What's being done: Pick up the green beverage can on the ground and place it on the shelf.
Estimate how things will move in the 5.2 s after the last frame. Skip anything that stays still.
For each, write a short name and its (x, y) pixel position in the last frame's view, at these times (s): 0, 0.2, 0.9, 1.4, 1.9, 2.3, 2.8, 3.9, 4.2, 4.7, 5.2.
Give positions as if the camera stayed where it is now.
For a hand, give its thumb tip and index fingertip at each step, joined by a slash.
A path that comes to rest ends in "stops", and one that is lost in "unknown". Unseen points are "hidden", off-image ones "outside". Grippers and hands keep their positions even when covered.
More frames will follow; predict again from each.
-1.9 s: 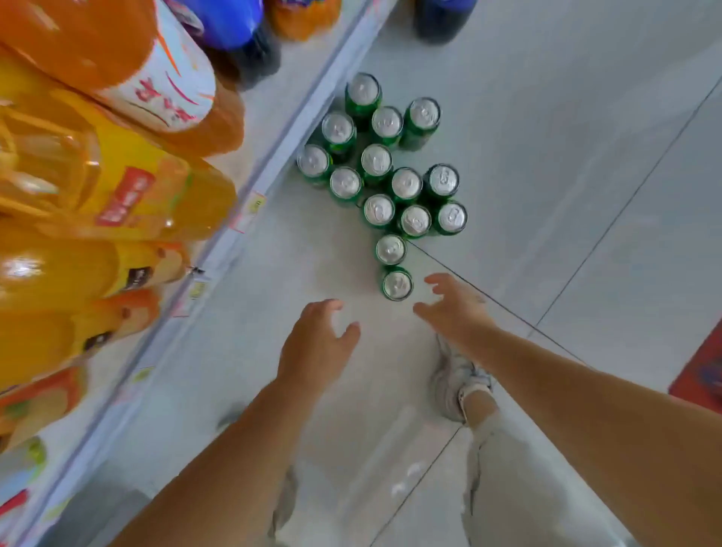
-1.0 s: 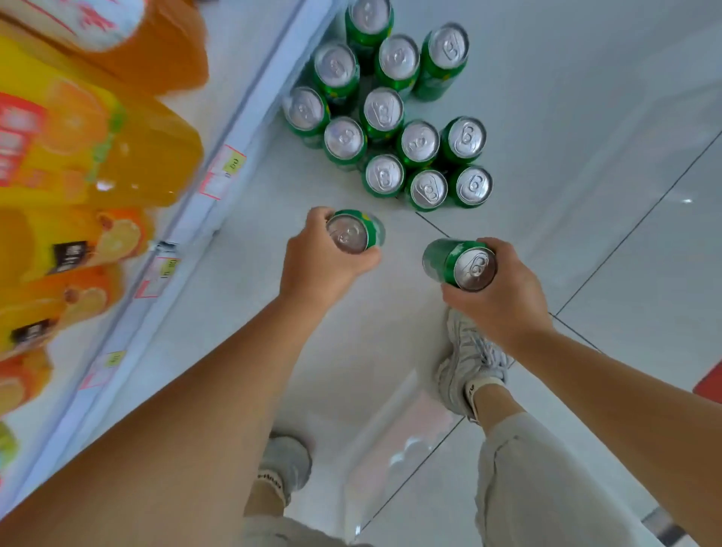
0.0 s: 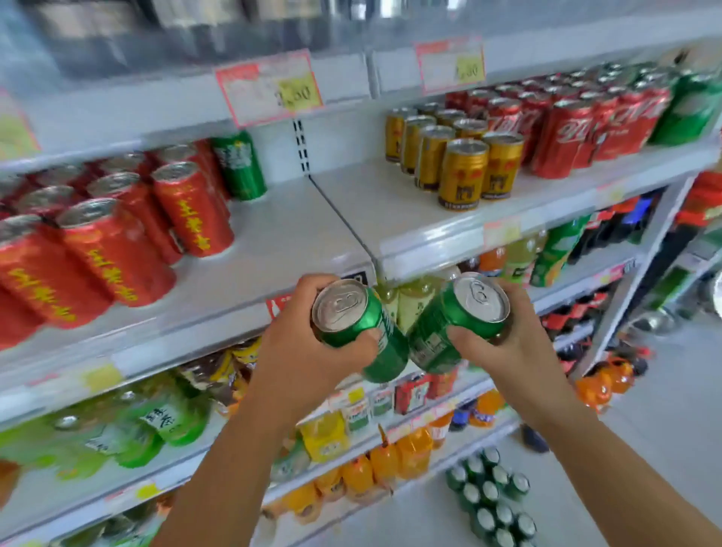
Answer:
green Sprite can: (361, 329) (239, 293) (106, 264) (146, 244) (152, 240) (170, 233) (248, 210) (241, 196) (238, 187) stops
green Sprite can: (457, 323) (392, 260) (272, 201) (258, 189) (246, 180) (238, 168) stops
left hand: (377, 340)/(353, 294) (276, 282)/(245, 248) (155, 253)/(116, 218) (172, 227)/(130, 204) (178, 215)/(132, 195) (197, 204)/(144, 191) (232, 256)/(201, 237) (259, 289)/(232, 276) (258, 283)/(247, 269) (490, 473)/(480, 452) (492, 540)/(479, 518)
right hand: (444, 331)/(470, 289) (372, 261)/(394, 221) (236, 198)/(278, 163) (244, 218)/(268, 170) (232, 204)/(260, 166) (240, 208)/(249, 163) (241, 242)/(248, 190) (239, 223)/(258, 175) (283, 212)/(307, 176) (554, 425)/(552, 414) outside/(551, 544)

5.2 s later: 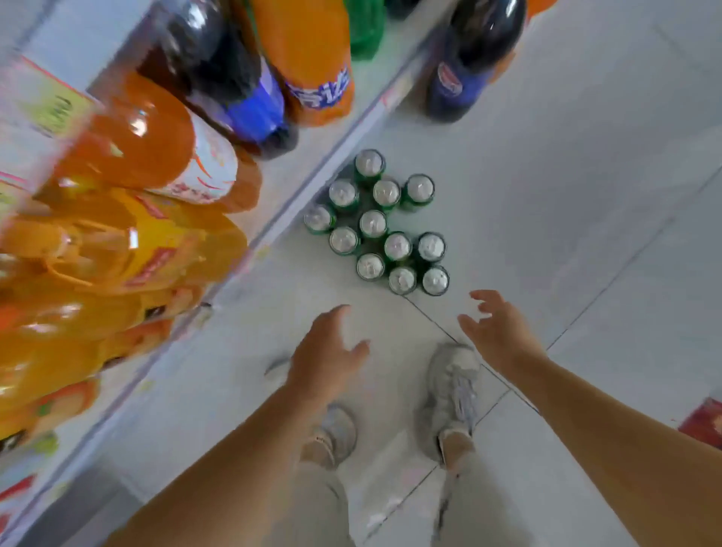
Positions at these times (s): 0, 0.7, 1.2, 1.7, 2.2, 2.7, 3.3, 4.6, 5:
green Sprite can: (370, 267) (370, 270) (297, 336) hidden hidden hidden hidden hidden hidden
green Sprite can: (434, 281) (437, 280) (611, 319) hidden hidden hidden hidden hidden hidden
left hand: (367, 339)/(348, 304) (380, 288)/(363, 255) (365, 396)/(278, 281) unknown
right hand: (460, 313)/(469, 291) (425, 294)/(446, 268) (536, 373)/(609, 246) unknown

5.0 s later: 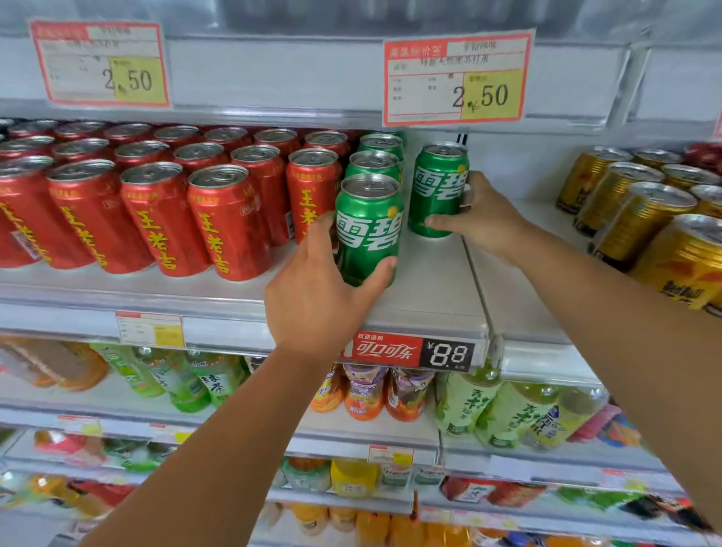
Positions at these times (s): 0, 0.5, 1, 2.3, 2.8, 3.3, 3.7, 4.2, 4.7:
green Sprite can: (438, 189) (429, 170) stops
green Sprite can: outside outside outside outside outside outside (588, 512) (360, 317) (364, 300)
green Sprite can: outside outside outside outside outside outside outside (542, 255) (467, 228)
left hand: (392, 254)/(333, 215) (393, 254)/(333, 214) (378, 277)/(334, 220) outside outside outside outside/(615, 489) (396, 336)/(374, 248) (400, 291)/(372, 240)
right hand: (426, 224)/(452, 182) (411, 190)/(442, 164) (442, 229)/(464, 195) outside outside outside outside (498, 264)/(546, 223) (435, 242)/(468, 197)

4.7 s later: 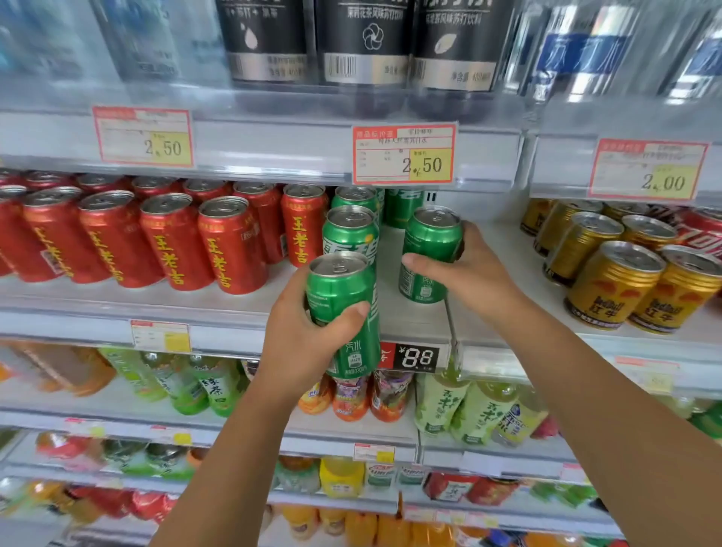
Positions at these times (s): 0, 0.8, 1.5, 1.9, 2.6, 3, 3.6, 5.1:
green Sprite can: (343, 314) (347, 321) (347, 321) (359, 312) (426, 252) (418, 247) (409, 236) hidden
green Sprite can: (429, 254) (416, 229) (404, 212) (401, 211) (401, 211) (401, 211) (401, 211) hidden
left hand: (370, 307)/(350, 264) (367, 308)/(359, 275) (370, 307)/(360, 275) (383, 304)/(365, 272) (356, 298)/(313, 260) (372, 277)/(322, 242) (370, 278)/(321, 244) outside
right hand: (404, 264)/(433, 226) (399, 254)/(432, 221) (379, 228)/(422, 205) (426, 294)/(425, 251) (394, 268)/(438, 234) (408, 282)/(428, 232) (393, 267)/(425, 228) outside

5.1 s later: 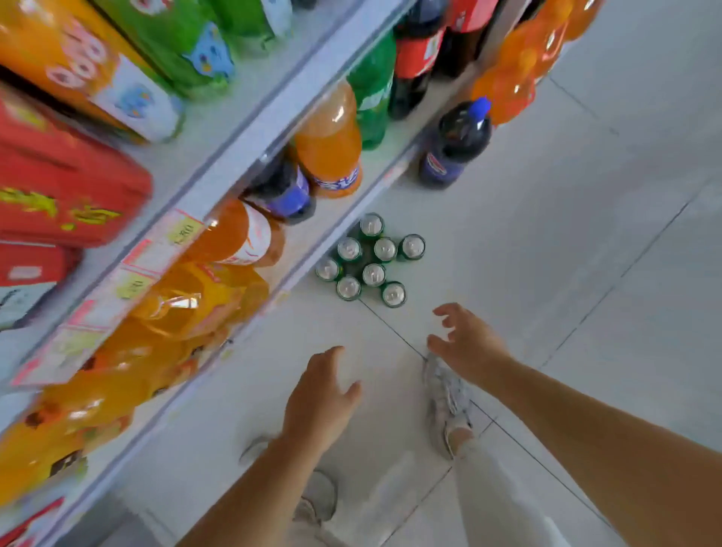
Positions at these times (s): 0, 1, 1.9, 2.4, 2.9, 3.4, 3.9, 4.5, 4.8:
green Sprite can: (349, 288) (343, 317) hidden hidden hidden hidden hidden hidden hidden
green Sprite can: (393, 294) (408, 320) hidden hidden hidden hidden hidden hidden hidden
left hand: (359, 376)/(341, 344) (357, 336)/(337, 298) unknown
right hand: (428, 336)/(432, 311) (396, 335)/(412, 304) unknown

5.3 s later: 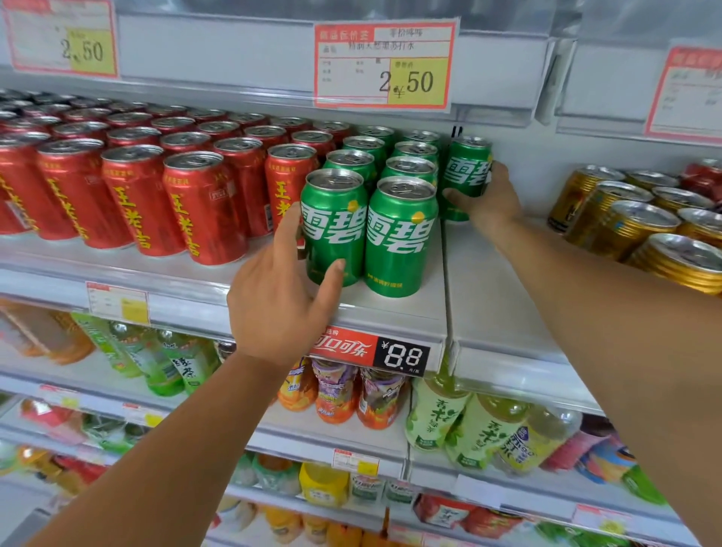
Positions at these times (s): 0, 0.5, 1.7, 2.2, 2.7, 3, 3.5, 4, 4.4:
green Sprite can: hidden hidden outside outside outside outside outside (354, 391) (341, 314)
green Sprite can: hidden hidden outside outside outside outside outside (555, 357) (489, 243)
left hand: (335, 253)/(294, 204) (335, 254)/(281, 203) outside outside outside outside outside (396, 436)/(375, 334) (368, 317)/(357, 264)
right hand: (444, 190)/(481, 167) (443, 200)/(486, 179) outside outside outside outside outside (527, 378)/(599, 317) (469, 243)/(519, 213)

